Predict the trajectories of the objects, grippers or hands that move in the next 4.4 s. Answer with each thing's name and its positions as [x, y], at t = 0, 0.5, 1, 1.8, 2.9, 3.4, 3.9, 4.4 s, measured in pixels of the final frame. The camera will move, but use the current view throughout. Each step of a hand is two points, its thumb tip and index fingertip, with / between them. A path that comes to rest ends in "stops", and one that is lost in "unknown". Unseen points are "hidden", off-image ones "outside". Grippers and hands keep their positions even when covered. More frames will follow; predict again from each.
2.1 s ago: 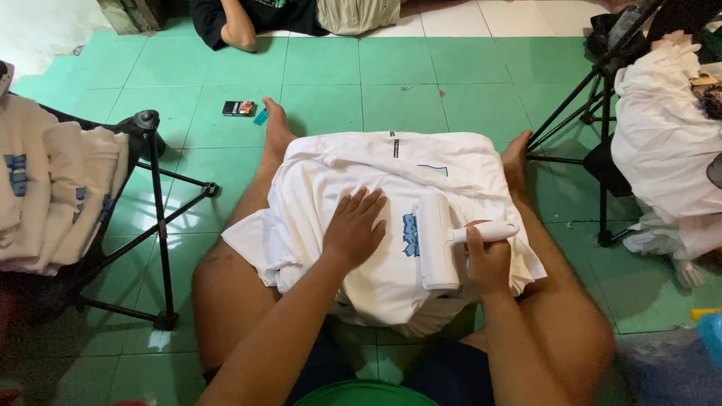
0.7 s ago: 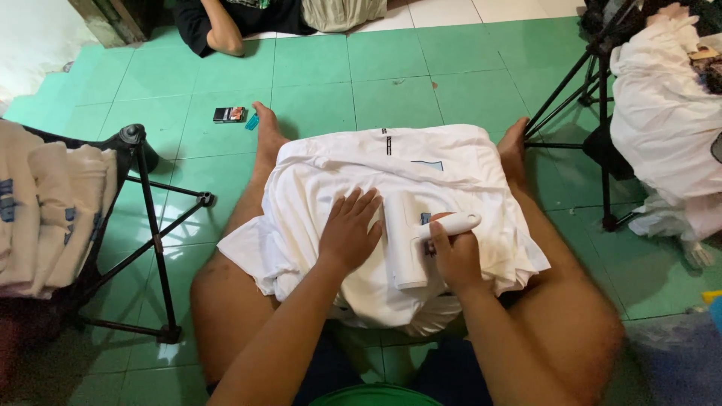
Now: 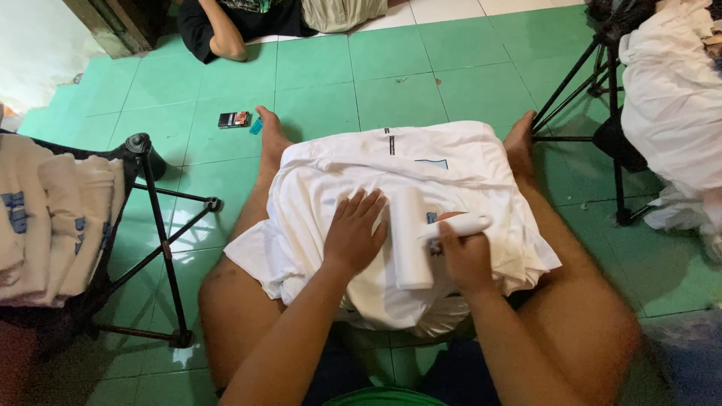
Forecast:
white lint roller: [419, 235] [462, 231] [465, 231] [477, 229] [423, 239] [457, 230] [472, 228] [442, 236]
right hand: [445, 221]/[444, 222] [486, 215]/[484, 216] [487, 218]/[491, 221] [498, 215]/[501, 216] [447, 226]/[447, 232] [481, 217]/[480, 219] [490, 214]/[496, 219] [463, 221]/[467, 223]

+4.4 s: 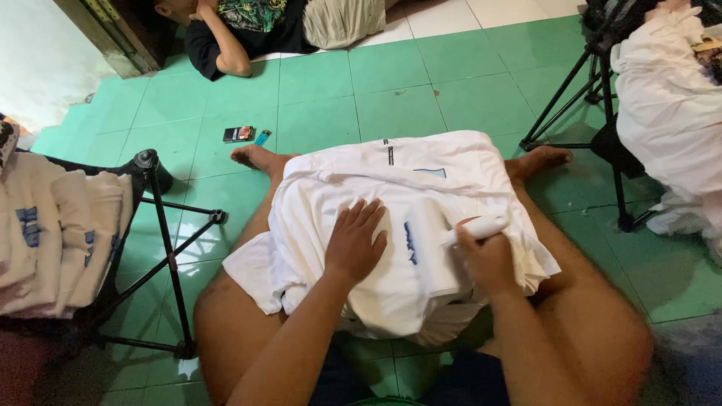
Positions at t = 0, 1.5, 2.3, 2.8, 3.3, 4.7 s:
white lint roller: [440, 244] [581, 221] [601, 238] stops
left hand: [384, 231]/[382, 210] [450, 300]/[458, 269] [446, 194]/[446, 174] [456, 204]/[449, 165] [455, 220]/[450, 161] [459, 219]/[450, 164]
right hand: [462, 228]/[466, 231] [576, 240]/[594, 234] [508, 180]/[506, 182] [468, 195]/[465, 177] [468, 232]/[463, 191] [488, 207]/[483, 183]

